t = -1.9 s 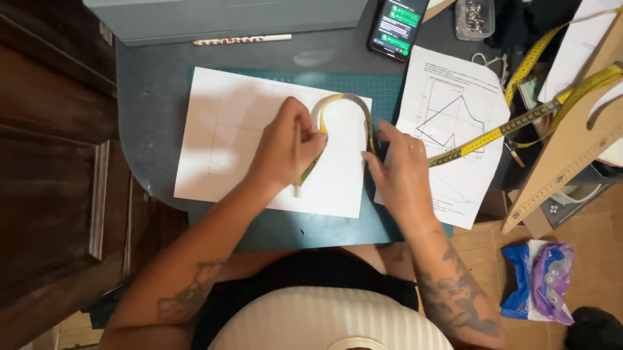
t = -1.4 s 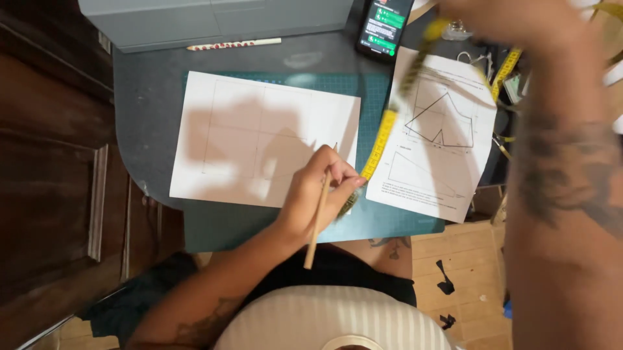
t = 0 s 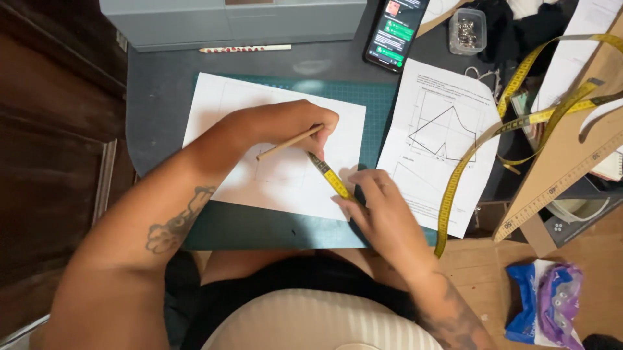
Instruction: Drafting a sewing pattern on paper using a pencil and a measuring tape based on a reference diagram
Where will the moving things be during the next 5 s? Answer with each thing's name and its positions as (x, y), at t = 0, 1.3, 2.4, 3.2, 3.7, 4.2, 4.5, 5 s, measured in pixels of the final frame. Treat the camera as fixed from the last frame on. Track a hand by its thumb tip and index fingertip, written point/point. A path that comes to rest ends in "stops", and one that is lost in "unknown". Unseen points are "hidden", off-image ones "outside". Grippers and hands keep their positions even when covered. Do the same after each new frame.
plain wooden pencil: (290, 142) (280, 133) (279, 128) (282, 131) (273, 126) (248, 156) (265, 210) (276, 214)
yellow measuring tape: (341, 189) (321, 194) (321, 196) (322, 200) (325, 196) (325, 197) (325, 200) (321, 201)
left hand: (321, 163)/(316, 146) (311, 128)/(291, 120) (307, 122)/(291, 115) (301, 120)/(298, 119) (305, 112)/(295, 110) (293, 143)/(282, 134) (300, 196)/(291, 184) (307, 204)/(295, 173)
right hand: (341, 201)/(347, 184) (319, 211)/(312, 174) (319, 214)/(314, 178) (314, 190)/(311, 173) (316, 190)/(309, 144) (316, 189)/(312, 144) stops

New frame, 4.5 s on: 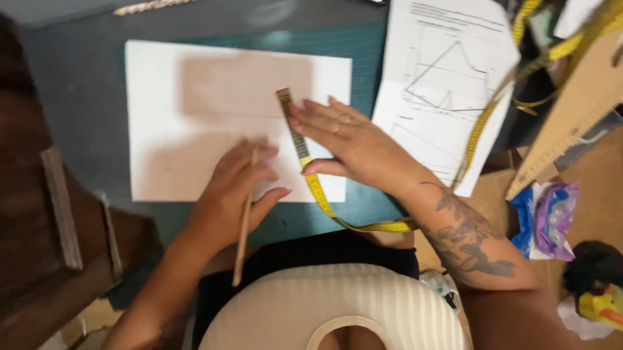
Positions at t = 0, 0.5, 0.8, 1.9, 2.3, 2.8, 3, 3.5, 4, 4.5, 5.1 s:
plain wooden pencil: (246, 214) (261, 211) (260, 214) (275, 223) stops
yellow measuring tape: (315, 187) (311, 189) (305, 190) (306, 195) (306, 195) (306, 195) (306, 195) (306, 197) (307, 197) (307, 198) (312, 199)
left hand: (286, 188)/(272, 178) (296, 192)/(275, 161) (296, 195)/(278, 165) (303, 229)/(293, 195) (303, 228)/(292, 197) (303, 228)/(293, 196) (303, 228)/(292, 197) (303, 228)/(292, 199) (304, 229)/(289, 204) (303, 229)/(293, 200) (308, 228)/(307, 188)
right hand: (306, 174)/(293, 121) (300, 174)/(292, 122) (298, 177)/(291, 120) (297, 181)/(285, 121) (296, 182)/(285, 121) (296, 183)/(287, 118) (296, 185)/(291, 113) (295, 183)/(289, 119) (296, 185)/(292, 119) (297, 187)/(291, 115) (301, 193)/(298, 114)

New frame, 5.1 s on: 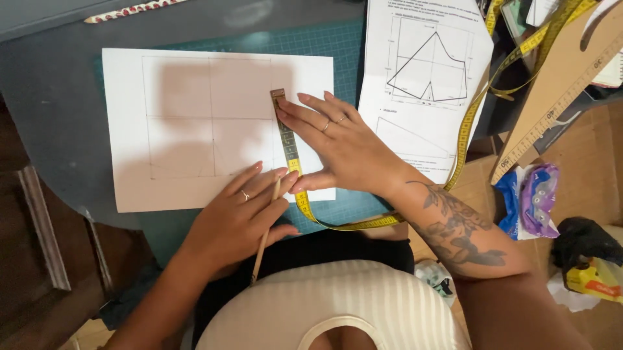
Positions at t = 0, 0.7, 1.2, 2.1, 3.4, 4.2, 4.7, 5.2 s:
plain wooden pencil: (268, 228) (145, 169) (184, 97) (205, 88) (204, 88) (211, 91) (218, 92) (220, 93)
left hand: (300, 227)/(296, 187) (201, 108)/(211, 108) (235, 83)/(244, 87) (247, 90)/(254, 99) (245, 89)/(253, 97) (251, 91)/(256, 101) stops

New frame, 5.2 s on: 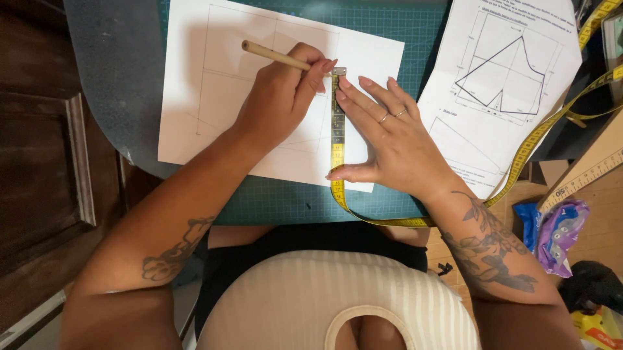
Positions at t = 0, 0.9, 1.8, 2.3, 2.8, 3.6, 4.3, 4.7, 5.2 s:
plain wooden pencil: (287, 59) (286, 58) (287, 59) (300, 68) (296, 63) (302, 69) (306, 85) (322, 74) (334, 86)
left hand: (325, 66)/(323, 73) (325, 64)/(323, 73) (325, 67)/(324, 73) (334, 80)/(329, 86) (331, 67)/(326, 77) (333, 75)/(327, 81) (334, 90)/(328, 97) (345, 81)/(333, 86) (349, 104)/(346, 90)
right hand: (328, 180)/(340, 95) (327, 179)/(339, 95) (329, 180)/(342, 94) (330, 181)/(340, 94) (330, 181)/(340, 94) (330, 181)/(341, 94) (330, 184)/(342, 95) (329, 183)/(343, 117) (330, 180)/(344, 122)

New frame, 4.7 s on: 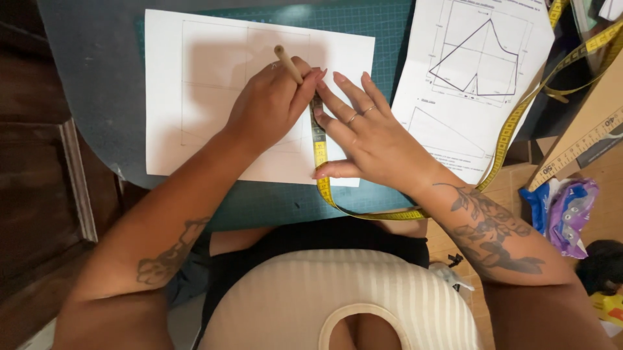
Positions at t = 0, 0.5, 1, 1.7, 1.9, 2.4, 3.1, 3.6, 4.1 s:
plain wooden pencil: (294, 74) (308, 84) (311, 93) (299, 88) (272, 77) (288, 79) (111, 79) (176, 173) (201, 167)
yellow measuring tape: (323, 185) (324, 184) (325, 184) (325, 184) (325, 183) (326, 181) (345, 188) (349, 194) (355, 211)
white drafting sheet with pencil lines: (258, 100) (258, 100) (258, 100) (258, 100) (258, 100) (258, 100) (258, 100) (262, 111) (274, 121)
left hand: (317, 79)/(307, 85) (324, 101)/(319, 87) (329, 113)/(316, 114) (324, 112)/(310, 123) (311, 105)/(309, 124) (314, 109)/(311, 127) (138, 26)/outside (194, 137)/(189, 116) (236, 150)/(204, 122)
right hand: (313, 179)/(320, 114) (313, 176)/(322, 118) (313, 177)/(312, 108) (314, 178)/(316, 110) (315, 177)/(316, 109) (316, 173)/(323, 111) (330, 185)/(318, 143) (326, 202)/(321, 166) (336, 221)/(332, 187)

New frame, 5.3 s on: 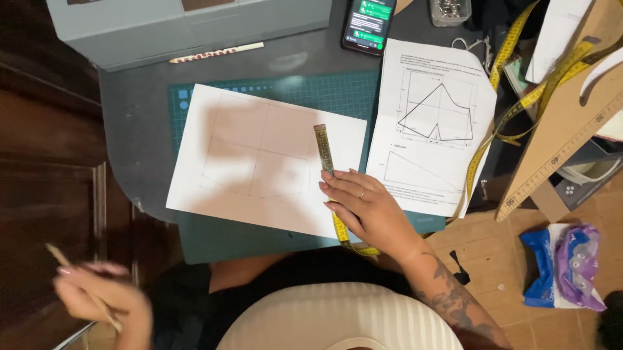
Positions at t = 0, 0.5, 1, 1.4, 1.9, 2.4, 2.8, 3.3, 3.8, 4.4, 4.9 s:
plain wooden pencil: (86, 288) hidden hidden hidden hidden hidden hidden (102, 295) (211, 156) (202, 102) (201, 103)
yellow measuring tape: (341, 228) (346, 229) (342, 223) (341, 220) (343, 222) (343, 226) (343, 233) (336, 232) (333, 221) stops

